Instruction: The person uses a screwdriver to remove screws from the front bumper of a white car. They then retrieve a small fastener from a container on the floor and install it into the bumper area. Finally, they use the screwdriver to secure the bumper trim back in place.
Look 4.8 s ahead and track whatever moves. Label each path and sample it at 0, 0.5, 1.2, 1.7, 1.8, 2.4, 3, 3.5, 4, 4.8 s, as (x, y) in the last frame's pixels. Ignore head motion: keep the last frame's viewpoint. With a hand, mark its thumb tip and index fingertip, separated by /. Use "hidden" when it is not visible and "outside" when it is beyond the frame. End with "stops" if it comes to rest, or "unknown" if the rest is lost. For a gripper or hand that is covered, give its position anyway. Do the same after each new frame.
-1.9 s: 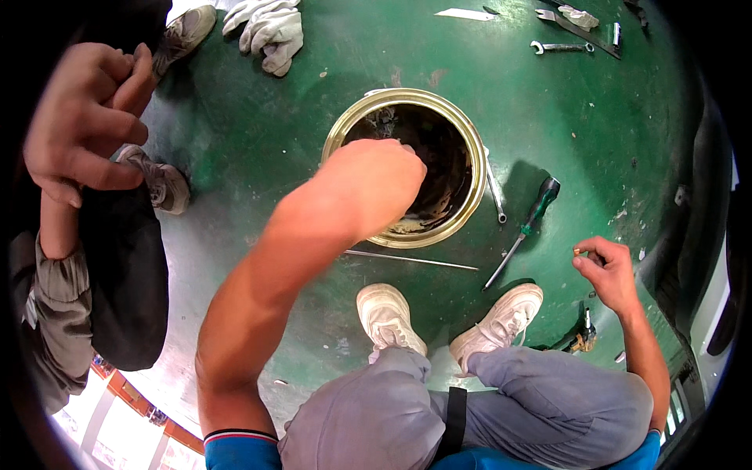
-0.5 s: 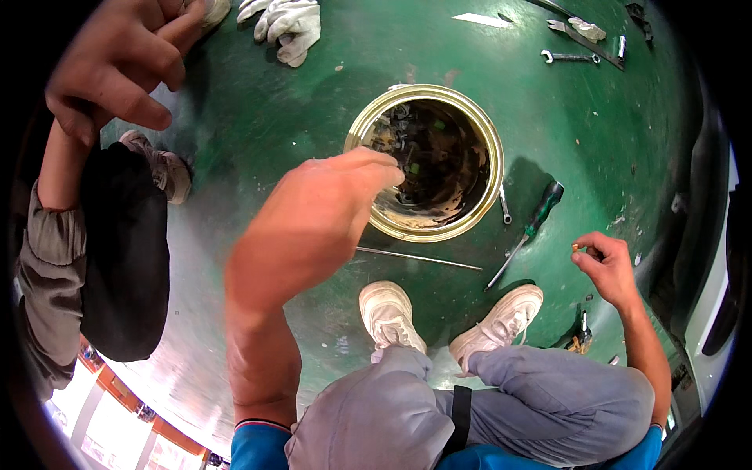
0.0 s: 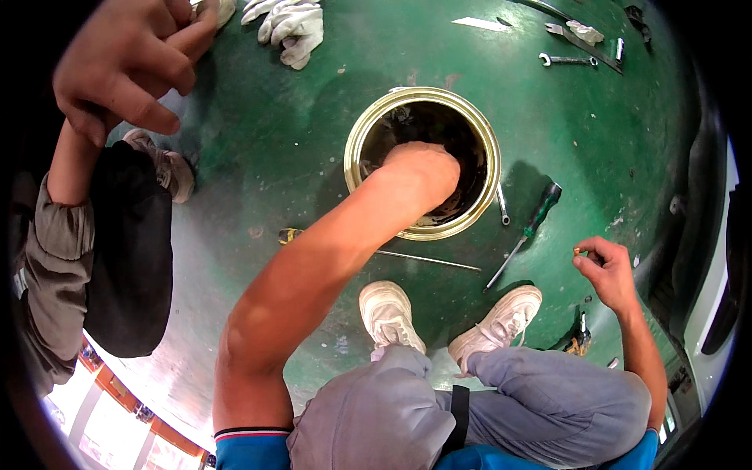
cigarette butt: (577, 250) (577, 251) (577, 252) (574, 250) (573, 247) (573, 249) (557, 259) hidden hidden hidden
left hand: (423, 184)/(421, 186) (411, 174)/(426, 166) (391, 158)/(417, 144) (421, 178)/(422, 149) (412, 170)/(411, 136) (425, 173)/(423, 157) (504, 299)/(513, 277) (405, 310)/(402, 295) (333, 452)/(330, 434) (469, 461)/(488, 467)
right hand: (578, 262)/(579, 254) (579, 263)/(580, 255) (578, 263)/(579, 256) (575, 260)/(576, 252) (575, 259)/(575, 251) (576, 261)/(577, 254) (562, 270)/(561, 261) outside unknown

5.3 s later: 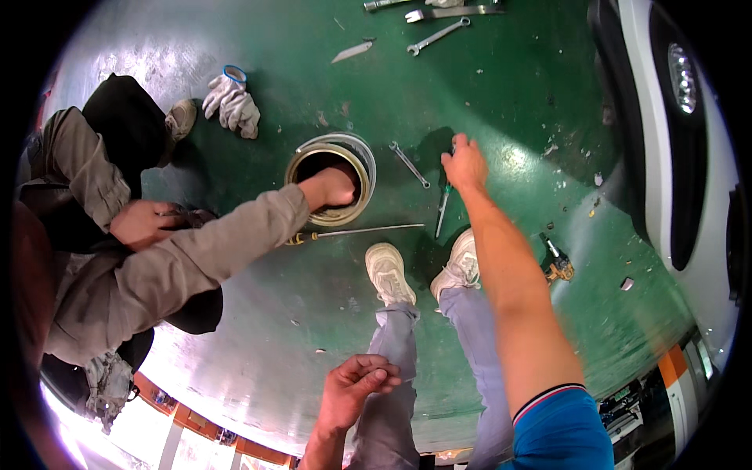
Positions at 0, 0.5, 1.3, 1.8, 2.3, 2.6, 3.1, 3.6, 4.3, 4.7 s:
green and black screwdriver: (447, 192) (574, 270) hidden hidden hidden hidden hidden hidden hidden hidden
left hand: (378, 369)/(383, 364) outside/(369, 436) unknown
right hand: (444, 156)/(458, 140) (622, 327)/(604, 287) unknown

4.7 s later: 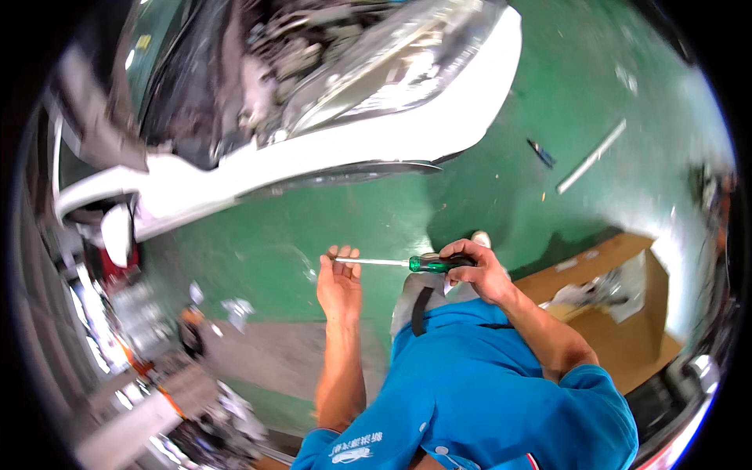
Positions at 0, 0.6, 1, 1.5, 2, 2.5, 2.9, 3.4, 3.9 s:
green and black screwdriver: (407, 263) (418, 251) (414, 245) (422, 243) (438, 243) (426, 233) (414, 220) (410, 212) (410, 210)
small dark screw: (333, 258) (390, 193) (405, 184) (405, 177) (419, 164) (405, 170) stops
black wheel arch trim: (358, 172) (358, 172) (358, 172) (358, 172) (335, 145) (340, 150) (346, 146) stops
left hand: (318, 259)/(334, 248) (385, 185)/(396, 189) (403, 180)/(412, 185) (402, 185)/(407, 180) (400, 170)/(421, 164) (409, 180)/(426, 174) stops
right hand: (449, 272)/(442, 257) (427, 280)/(435, 263) (421, 274)/(429, 260) (428, 271)/(437, 258) (442, 271)/(451, 258) (432, 264)/(442, 248) (420, 253)/(430, 235) (416, 245)/(425, 227) (417, 244)/(426, 225)

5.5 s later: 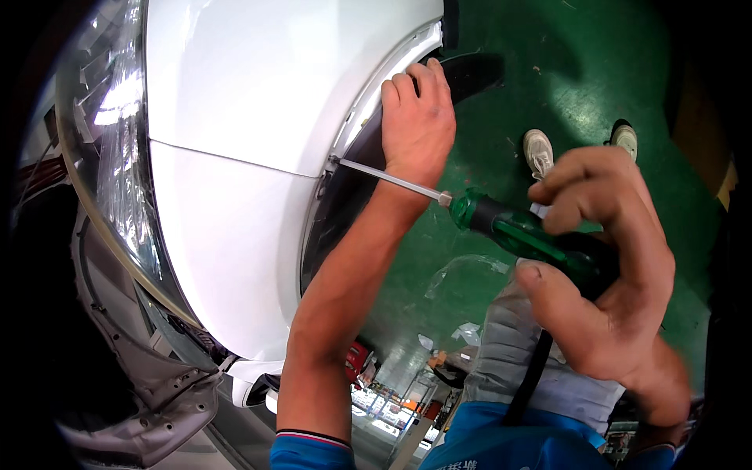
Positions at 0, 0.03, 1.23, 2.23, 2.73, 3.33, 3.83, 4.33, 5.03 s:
right hand: (535, 283)/(556, 225) (540, 284)/(564, 232) (535, 297)/(546, 222) (539, 301)/(549, 212) (542, 291)/(539, 222) (545, 270)/(542, 205) (531, 293)/(535, 200) (531, 299)/(526, 197) (540, 251)/(535, 197)

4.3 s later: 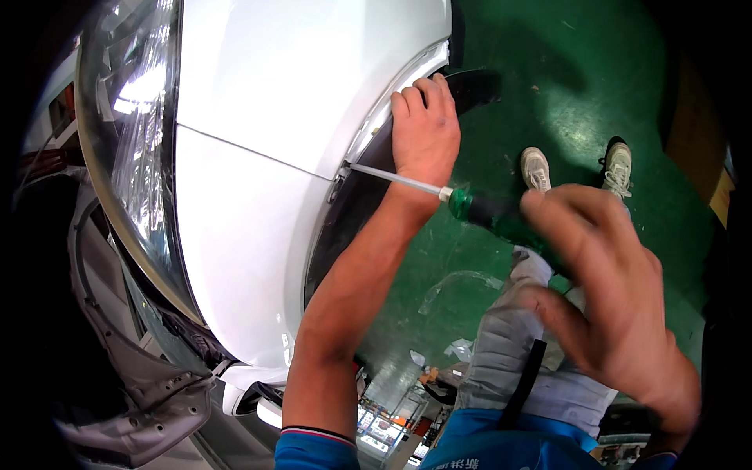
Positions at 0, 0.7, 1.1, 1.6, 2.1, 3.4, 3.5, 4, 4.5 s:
right hand: (532, 297)/(528, 203) (541, 249)/(534, 205) (536, 289)/(527, 189) (529, 256)/(526, 206) (522, 273)/(525, 195) (513, 258)/(513, 191) (514, 284)/(511, 203) (533, 278)/(499, 204) (535, 269)/(501, 211)

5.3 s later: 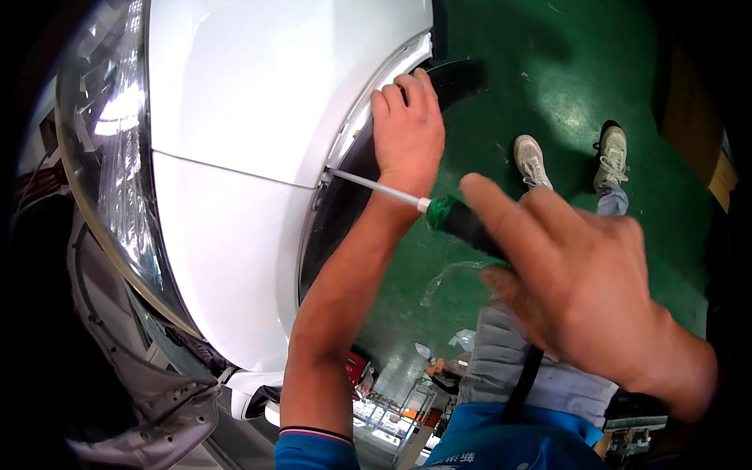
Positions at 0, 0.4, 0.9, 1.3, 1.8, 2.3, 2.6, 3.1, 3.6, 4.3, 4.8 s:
green and black screwdriver: (431, 208) (453, 217) (625, 133) (561, 56) (517, 23) outside outside stops
black wheel arch trim: (358, 157) (368, 159) (371, 162) (371, 162) (375, 198) (361, 179) (363, 176) (382, 185) (382, 176) (384, 173) (406, 162)
left hand: (415, 108)/(414, 68) (423, 107)/(417, 71) (474, 181)/(455, 152) (363, 198)/(381, 185) (373, 223)/(389, 207) (350, 211)/(367, 191) (355, 238)/(349, 223) (357, 251)/(348, 222) (353, 246)/(343, 218) (355, 243)/(338, 222) (390, 200)/(368, 168)
right hand: (507, 272)/(485, 197) (532, 280)/(506, 216) (643, 180)/(648, 148) (582, 57)/(572, 44) (533, 18)/(529, 13) (476, 7)/(464, 3) (462, 59)/(433, 52) (464, 69)/(453, 61) (454, 64)/(443, 56) (451, 64)/(439, 58) (464, 70)/(452, 64)

